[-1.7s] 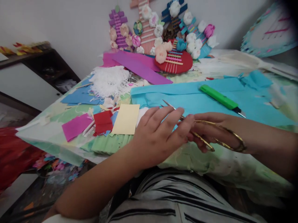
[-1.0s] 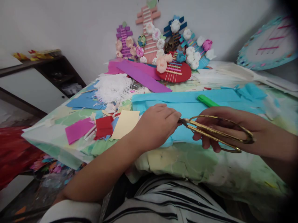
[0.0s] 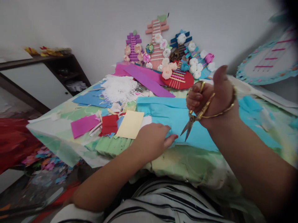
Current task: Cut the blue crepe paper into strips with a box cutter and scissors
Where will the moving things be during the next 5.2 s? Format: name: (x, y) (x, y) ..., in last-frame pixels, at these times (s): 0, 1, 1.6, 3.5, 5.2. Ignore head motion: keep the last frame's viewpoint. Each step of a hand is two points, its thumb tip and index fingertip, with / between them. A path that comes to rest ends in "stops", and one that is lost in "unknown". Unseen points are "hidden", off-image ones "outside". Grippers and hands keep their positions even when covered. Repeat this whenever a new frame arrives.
gold-handled scissors: (199, 113) (176, 119) (176, 121) (190, 121) (174, 123)
large light-blue crepe paper sheet: (203, 126) (191, 127) (190, 132) (194, 132) (185, 132)
left hand: (177, 137)/(169, 134) (169, 147)/(168, 149) (168, 138)/(166, 142) (170, 147)/(167, 147) (170, 150)/(171, 152)
right hand: (222, 55)/(201, 91) (174, 87)/(172, 105) (174, 86)/(172, 104) (213, 76)/(194, 103) (166, 94)/(168, 110)

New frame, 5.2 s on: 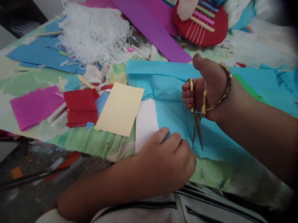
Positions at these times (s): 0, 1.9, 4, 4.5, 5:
gold-handled scissors: (198, 111) (249, 143) hidden hidden hidden
large light-blue crepe paper sheet: (214, 127) (223, 111) (238, 111) (276, 121) (276, 121)
left hand: (188, 157)/(184, 154) (185, 152)/(180, 153) (190, 152)/(183, 147) unknown
right hand: (198, 45)/(189, 85) (218, 153)/(226, 142) unknown

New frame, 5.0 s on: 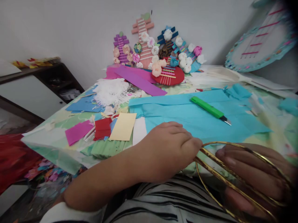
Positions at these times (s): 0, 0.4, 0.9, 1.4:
gold-handled scissors: (212, 164) (210, 167) (231, 166) (206, 162)
left hand: (193, 150)/(197, 146) (194, 149)/(194, 145) (229, 151)/(223, 148) (163, 146)/(163, 138)

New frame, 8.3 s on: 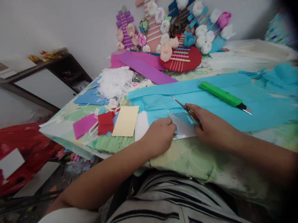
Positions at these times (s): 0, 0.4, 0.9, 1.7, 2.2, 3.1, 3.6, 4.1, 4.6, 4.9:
gold-handled scissors: (192, 113) (194, 109) (199, 109) (210, 109) (220, 101) (216, 101) stops
large light-blue crepe paper sheet: (210, 104) (212, 104) (214, 104) (214, 101) (205, 107) (206, 107) (207, 101) (209, 115) (202, 115) (202, 113)
left hand: (173, 133)/(172, 133) (173, 131)/(173, 130) (169, 130)/(172, 129) (171, 138)/(174, 136) (173, 147)/(176, 144) (167, 132)/(171, 131) (165, 114)/(167, 115) (170, 99)/(173, 98) (147, 102)/(145, 96) (151, 100)/(145, 85)
right hand: (196, 125)/(183, 106) (198, 120)/(190, 96) (200, 120)/(192, 97) (214, 121)/(201, 102) (213, 110)/(212, 98) (183, 127)/(175, 116) (184, 123)/(176, 117) (167, 107)/(165, 106) (156, 91)/(159, 96) (158, 90)/(163, 92)

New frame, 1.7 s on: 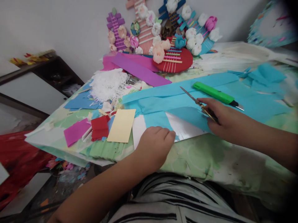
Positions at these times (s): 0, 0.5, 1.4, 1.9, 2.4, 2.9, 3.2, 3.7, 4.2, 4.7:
gold-handled scissors: (204, 108) (213, 101) (209, 100) stops
large light-blue crepe paper sheet: (207, 100) (202, 108) (202, 109) (201, 105) (204, 118) (200, 116) (199, 115) (196, 108) (196, 110) (193, 116)
left hand: (168, 139)/(171, 136) (170, 148)/(173, 145) (163, 133)/(168, 132) (160, 116)/(163, 116) (165, 100)/(168, 99) (142, 104)/(139, 98) (146, 102)/(139, 87) (147, 122)/(153, 120) (151, 136)/(156, 129) (154, 141)/(160, 132)
right hand: (207, 119)/(194, 101) (206, 109)/(205, 97) (179, 127)/(171, 117) (179, 124)/(172, 117) (162, 108)/(160, 107) (151, 93)/(154, 97) (152, 91)/(158, 94) (168, 128)/(161, 130) (173, 144)/(166, 142) (142, 108)/(142, 97)

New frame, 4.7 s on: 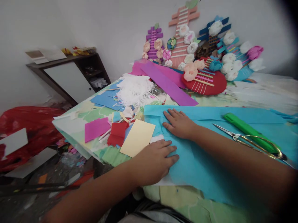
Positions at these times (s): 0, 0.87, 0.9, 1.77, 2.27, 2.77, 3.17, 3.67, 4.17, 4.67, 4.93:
gold-handled scissors: (246, 139) (246, 139) (246, 139) (246, 139) (246, 139) (242, 141) (236, 140) (234, 152) (221, 145) (215, 142) (215, 142)
large light-blue crepe paper sheet: (219, 149) (219, 149) (219, 149) (219, 149) (219, 149) (219, 149) (225, 151) (225, 155) (221, 154) stops
left hand: (170, 168)/(178, 158) (170, 167)/(178, 158) (171, 167)/(178, 158) (170, 166)/(178, 159) (171, 167)/(176, 160) (175, 174)/(179, 169) (176, 185)/(181, 176) (174, 171)/(182, 162) (175, 175)/(182, 165) (177, 185)/(178, 179) (179, 190)/(178, 182)
right hand: (162, 123)/(164, 112) (164, 121)/(164, 111) (164, 121)/(164, 111) (164, 120)/(164, 111) (219, 121)/(225, 122) (238, 144)/(245, 146) (230, 146)/(238, 150) (225, 145)/(240, 163) (211, 137)/(227, 157) (206, 144)/(220, 153) (206, 145)/(219, 153)

